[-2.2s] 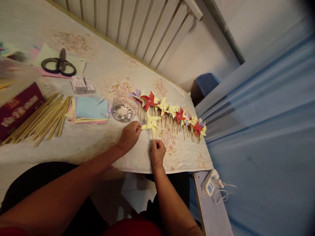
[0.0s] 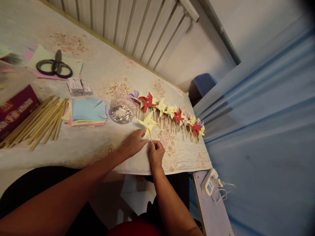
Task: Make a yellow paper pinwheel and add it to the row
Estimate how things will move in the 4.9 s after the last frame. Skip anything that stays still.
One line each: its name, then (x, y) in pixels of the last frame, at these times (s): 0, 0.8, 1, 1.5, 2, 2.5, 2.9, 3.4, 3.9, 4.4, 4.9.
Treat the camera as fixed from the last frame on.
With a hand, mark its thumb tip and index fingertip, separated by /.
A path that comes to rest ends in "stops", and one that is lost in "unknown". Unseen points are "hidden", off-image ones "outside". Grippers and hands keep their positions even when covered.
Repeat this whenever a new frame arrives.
left hand: (146, 140)/(146, 135) (145, 139)/(144, 135) (144, 138)/(143, 133) (143, 135)/(140, 131) (141, 135)/(140, 131) (140, 134)/(141, 132) (140, 134)/(141, 131) (139, 133)/(141, 132) stops
right hand: (152, 143)/(150, 145) (153, 143)/(151, 144) (153, 142)/(151, 144) (150, 141)/(148, 143) (147, 141)/(146, 143) stops

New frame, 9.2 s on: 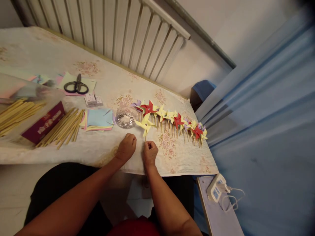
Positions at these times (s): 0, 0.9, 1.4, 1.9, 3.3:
yellow paper pinwheel on a stick: (146, 125) (144, 129) (140, 128) (139, 129) (146, 127)
left hand: (134, 139)/(135, 142) (129, 146)/(129, 148) (129, 144)/(128, 146) (131, 142)/(128, 144) (131, 141)/(127, 145)

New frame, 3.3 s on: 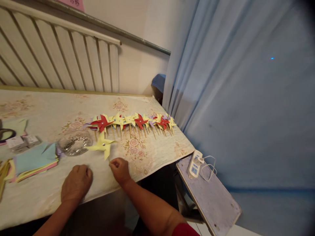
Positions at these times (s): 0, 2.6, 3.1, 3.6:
yellow paper pinwheel on a stick: (103, 145) (139, 134) stops
right hand: (111, 165)/(109, 164) (148, 149)/(145, 149) stops

